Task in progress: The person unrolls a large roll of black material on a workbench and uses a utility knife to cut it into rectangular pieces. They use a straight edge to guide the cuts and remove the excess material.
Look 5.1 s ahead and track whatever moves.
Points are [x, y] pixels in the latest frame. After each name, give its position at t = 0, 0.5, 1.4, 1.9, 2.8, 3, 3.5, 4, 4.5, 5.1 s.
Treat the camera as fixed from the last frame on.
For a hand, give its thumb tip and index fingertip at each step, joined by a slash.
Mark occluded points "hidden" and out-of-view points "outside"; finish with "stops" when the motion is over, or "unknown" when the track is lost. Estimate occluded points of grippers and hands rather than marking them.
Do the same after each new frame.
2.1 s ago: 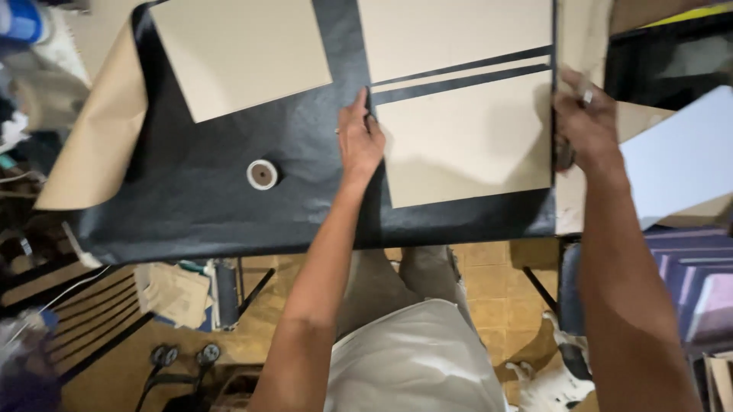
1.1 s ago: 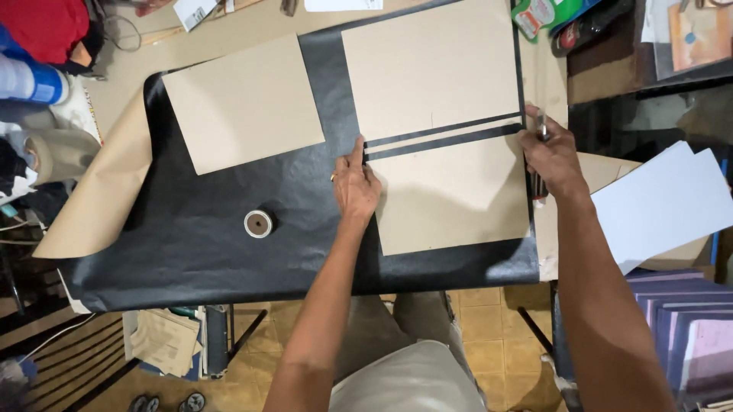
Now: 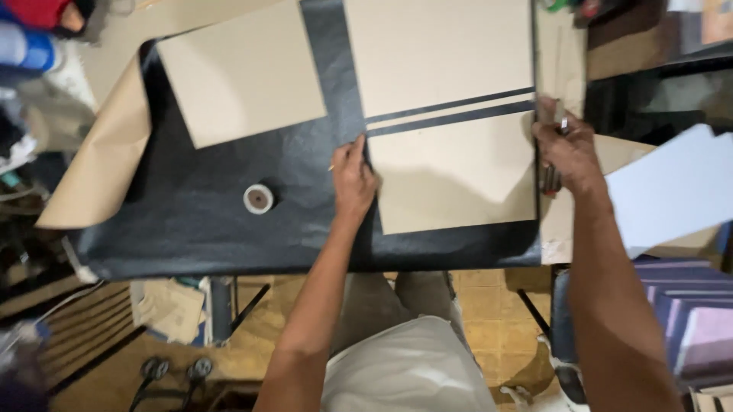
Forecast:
utility knife: [557, 149] [549, 144] [555, 153] [560, 183] [560, 184] [560, 184] [561, 184] [572, 226] [565, 229] [530, 228]
narrow cardboard strip: [564, 74] [549, 67] [560, 87] [569, 117] [570, 120] [570, 118] [569, 118] [577, 157] [571, 169] [546, 159]
left hand: [359, 164]/[361, 136] [363, 161]/[366, 129] [366, 162]/[367, 132] [367, 199]/[377, 178] [360, 197]/[379, 176] [359, 196]/[378, 176] [364, 195]/[378, 175] [387, 211]/[380, 183] [390, 217]/[383, 186] [359, 208]/[354, 184]
right hand: [537, 126]/[541, 102] [534, 128]/[533, 104] [536, 128]/[539, 107] [540, 165]/[540, 160] [538, 165]/[539, 161] [538, 162]/[539, 160] [540, 163]/[540, 158] [548, 202]/[547, 206] [539, 208]/[543, 203] [509, 207]/[512, 194]

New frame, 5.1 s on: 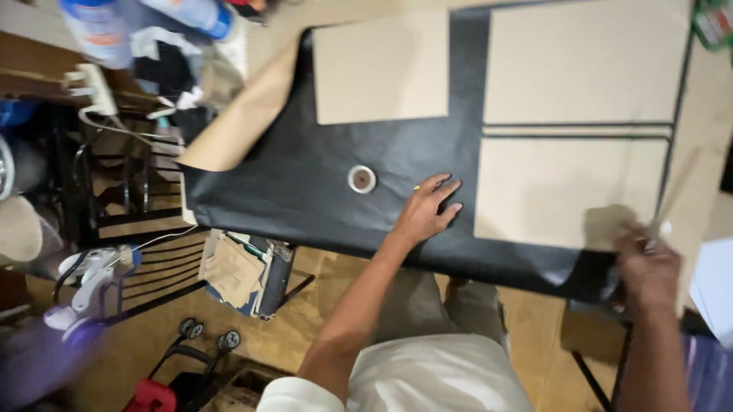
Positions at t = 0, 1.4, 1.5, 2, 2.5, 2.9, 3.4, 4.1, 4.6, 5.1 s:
utility knife: [641, 261] [478, 128] [473, 125] [510, 239] [461, 225] [446, 229] [453, 230] [389, 234] [460, 209] [452, 176]
narrow cardboard strip: [676, 192] [508, 49] [495, 51] [552, 171] [474, 174] [463, 180] [471, 184] [358, 178] [396, 140] [393, 128]
beige cardboard panel: [381, 69] [399, 65] [393, 69] [453, 172] [394, 163] [390, 162] [394, 171] [388, 170] stops
small white tape roll: [362, 179] [362, 179] [362, 179] [345, 166] [265, 152] stops
left hand: [458, 206]/[458, 183] [330, 109]/[328, 98] [314, 109]/[324, 99] [344, 176]/[348, 159] [296, 164]/[296, 149] [326, 196]/[328, 185] [326, 199]/[327, 189] [359, 159]/[360, 165] [329, 143]/[327, 128] [329, 145]/[329, 121]
right hand: [621, 235]/[625, 223] [465, 97]/[478, 92] [457, 102]/[465, 100] [500, 208]/[515, 210] [454, 202]/[464, 198] [437, 208]/[443, 201] [446, 214]/[456, 207] [368, 218]/[371, 203] [454, 182]/[460, 174] [449, 149]/[466, 131]

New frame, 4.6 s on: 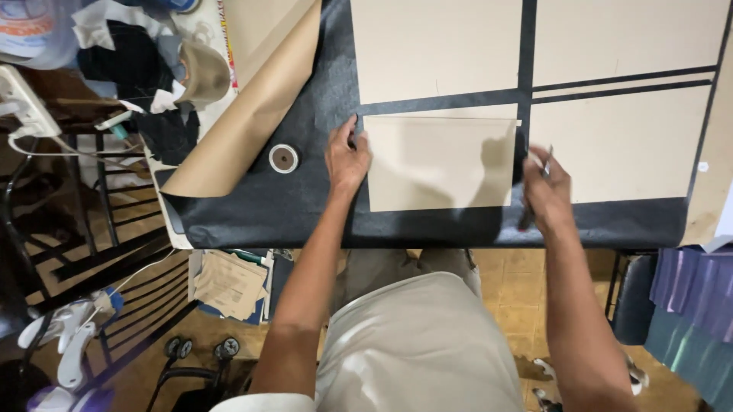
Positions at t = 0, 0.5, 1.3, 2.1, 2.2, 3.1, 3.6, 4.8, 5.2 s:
utility knife: [537, 189] [512, 152] [518, 142] [513, 131] [513, 130] [514, 132] [514, 130] [518, 134] [520, 131]
narrow cardboard strip: [442, 120] [442, 108] [443, 99] stops
left hand: [362, 134]/[354, 116] [366, 137]/[365, 109] [360, 133]/[363, 107] [360, 125]/[363, 96] [359, 126]/[362, 96] [360, 128]/[365, 95] [359, 127]/[364, 95] [356, 133]/[362, 103] [358, 131]/[365, 102]
right hand: [529, 161]/[528, 150] [507, 123]/[520, 100] [513, 118]/[521, 95] [510, 108]/[522, 81] [509, 109]/[521, 82] [510, 110]/[522, 85] [509, 108]/[523, 81] [515, 114]/[526, 88] [513, 112]/[522, 85]

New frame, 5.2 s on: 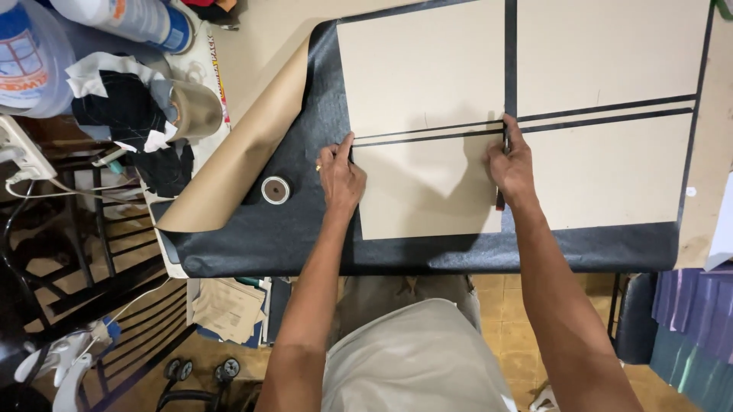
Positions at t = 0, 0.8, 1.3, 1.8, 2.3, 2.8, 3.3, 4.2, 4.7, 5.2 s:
right hand: [496, 145]/[503, 118] [496, 143]/[504, 115] [499, 145]/[507, 116] [502, 150]/[508, 128] [495, 150]/[505, 118] [505, 151]/[513, 126] [502, 155]/[505, 128] [503, 155]/[506, 131] stops

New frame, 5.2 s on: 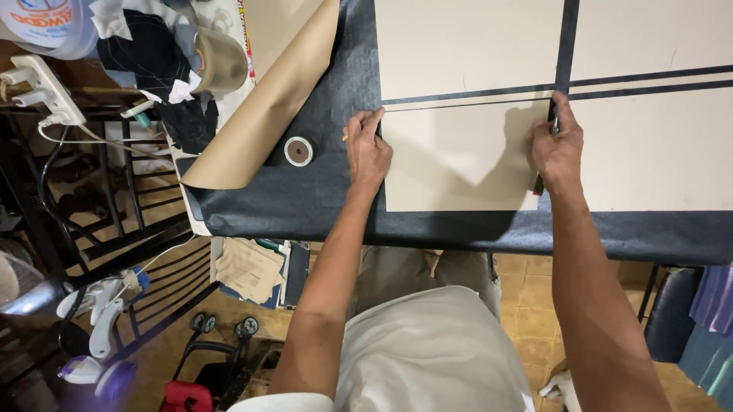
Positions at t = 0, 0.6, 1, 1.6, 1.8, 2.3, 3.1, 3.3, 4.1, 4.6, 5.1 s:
utility knife: [547, 147] [544, 184] [543, 202] [577, 260] [548, 248] [541, 231] [542, 234] [541, 231] [545, 242] [547, 244] [548, 235]
left hand: [371, 134]/[383, 109] [373, 163]/[373, 146] [379, 187]/[381, 171] [383, 208]/[381, 194] [390, 213]/[384, 198] [394, 217]/[392, 204] [395, 218]/[387, 200] [394, 217]/[387, 199] [395, 219]/[390, 206] stops
right hand: [544, 123]/[555, 97] [547, 163]/[549, 153] [539, 188]/[542, 173] [571, 230]/[569, 226] [544, 224]/[546, 220] [536, 212]/[538, 210] [540, 214]/[540, 211] [537, 214]/[538, 211] [535, 224]/[536, 221] [535, 224]/[536, 221] [542, 216]/[540, 213]

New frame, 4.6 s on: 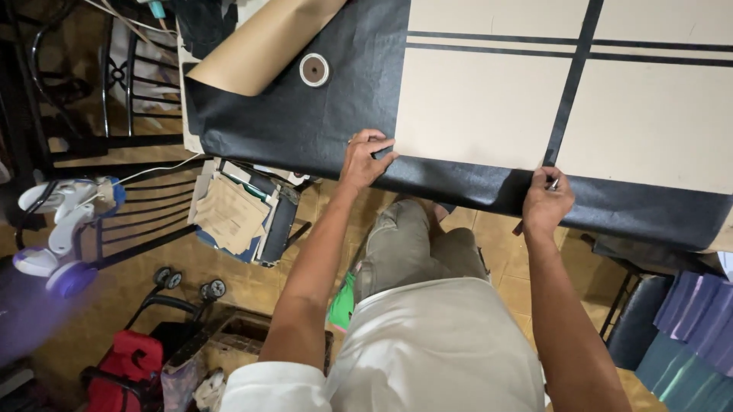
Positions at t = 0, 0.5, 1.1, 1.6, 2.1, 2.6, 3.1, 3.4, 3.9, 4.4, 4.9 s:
utility knife: [543, 192] [542, 192] [543, 191] [566, 311] [553, 305] [568, 295] [489, 287] [464, 282] [457, 279] [472, 194] outside
left hand: [396, 155]/[394, 140] [397, 155]/[394, 139] [396, 154]/[394, 138] [386, 173]/[378, 155] [385, 172]/[378, 152] [360, 157]/[367, 137] [351, 107]/[357, 88] [361, 41]/[372, 13] [368, 19]/outside outside outside
right hand: [534, 171]/[535, 168] [540, 172]/[539, 169] [540, 172]/[540, 170] [568, 281]/[568, 292] [540, 309]/[537, 304] [567, 290]/[559, 286] [488, 280]/[483, 278] [464, 280]/[456, 284] [457, 277]/[441, 280] [465, 197]/[480, 188] outside

